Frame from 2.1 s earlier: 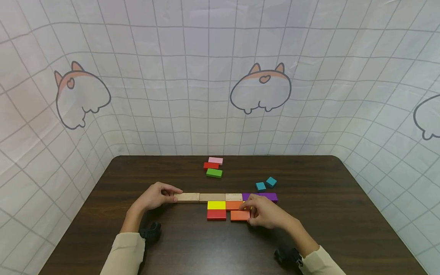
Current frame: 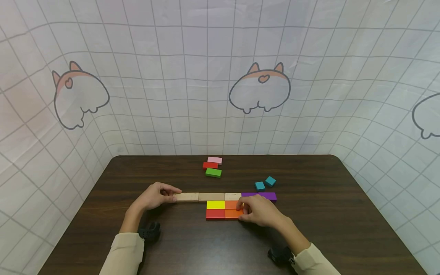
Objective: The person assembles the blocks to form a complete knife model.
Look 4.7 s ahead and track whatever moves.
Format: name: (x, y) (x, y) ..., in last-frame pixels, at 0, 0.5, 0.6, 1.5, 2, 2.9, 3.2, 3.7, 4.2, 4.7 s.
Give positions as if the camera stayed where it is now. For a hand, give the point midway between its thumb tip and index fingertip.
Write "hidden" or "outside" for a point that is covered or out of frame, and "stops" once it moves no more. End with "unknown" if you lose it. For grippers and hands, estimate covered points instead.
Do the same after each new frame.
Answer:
green rectangular block: (213, 173) (213, 173) (213, 173) (213, 173) (213, 173) (220, 177) (224, 178) (236, 189) (252, 205) (260, 213)
right hand: (237, 212) (239, 204) (239, 198) (220, 171) (217, 170) (222, 175) (226, 177) (238, 188) (253, 203) (261, 210)

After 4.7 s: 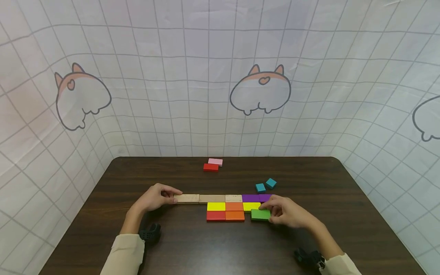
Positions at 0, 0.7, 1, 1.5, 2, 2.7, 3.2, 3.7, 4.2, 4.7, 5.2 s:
right hand: (262, 212) (265, 212) (265, 212) (264, 212) (259, 213) (258, 213) (258, 212) (247, 184) (227, 170) (217, 170) (215, 168)

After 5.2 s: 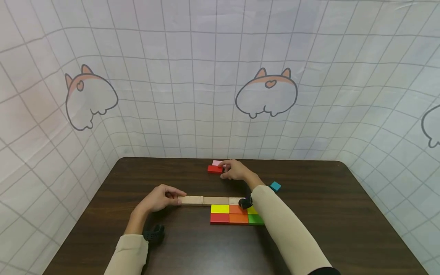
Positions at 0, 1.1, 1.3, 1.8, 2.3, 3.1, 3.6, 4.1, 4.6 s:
red rectangular block: (215, 170) (218, 177) (219, 178) (225, 176) (237, 191) (246, 220) (233, 231) (227, 231) (222, 229)
right hand: (219, 170) (222, 176) (223, 177) (229, 175) (241, 190) (250, 218) (237, 228) (233, 228) (228, 227)

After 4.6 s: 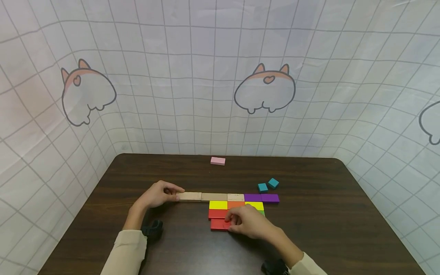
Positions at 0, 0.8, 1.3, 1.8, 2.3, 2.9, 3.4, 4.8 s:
pink rectangular block: (218, 160) (218, 160) (218, 160) (218, 160) (218, 160) (218, 160) (219, 167) (242, 184)
right hand: (227, 223) (224, 221) (232, 194) (230, 166) (225, 161) (221, 160) (223, 166) (245, 185)

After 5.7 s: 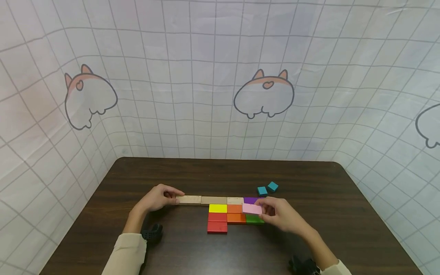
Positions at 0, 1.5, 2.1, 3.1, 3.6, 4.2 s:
pink rectangular block: (252, 209) (245, 231) (243, 230) (237, 227) stops
right hand: (255, 209) (249, 227) (246, 227) (241, 225) (244, 222) (268, 190)

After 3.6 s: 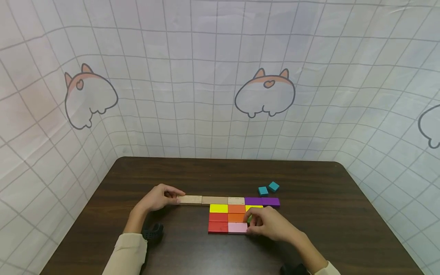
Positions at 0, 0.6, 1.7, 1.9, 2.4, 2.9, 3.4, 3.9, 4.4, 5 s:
small teal square block: (274, 186) (274, 186) (274, 186) (274, 186) (276, 185) (280, 185) (283, 199) (277, 210) (274, 212) (273, 213)
right hand: (245, 223) (269, 190) (271, 183) (271, 182) (272, 183) (277, 183) (279, 197) (274, 207) (271, 209) (272, 210)

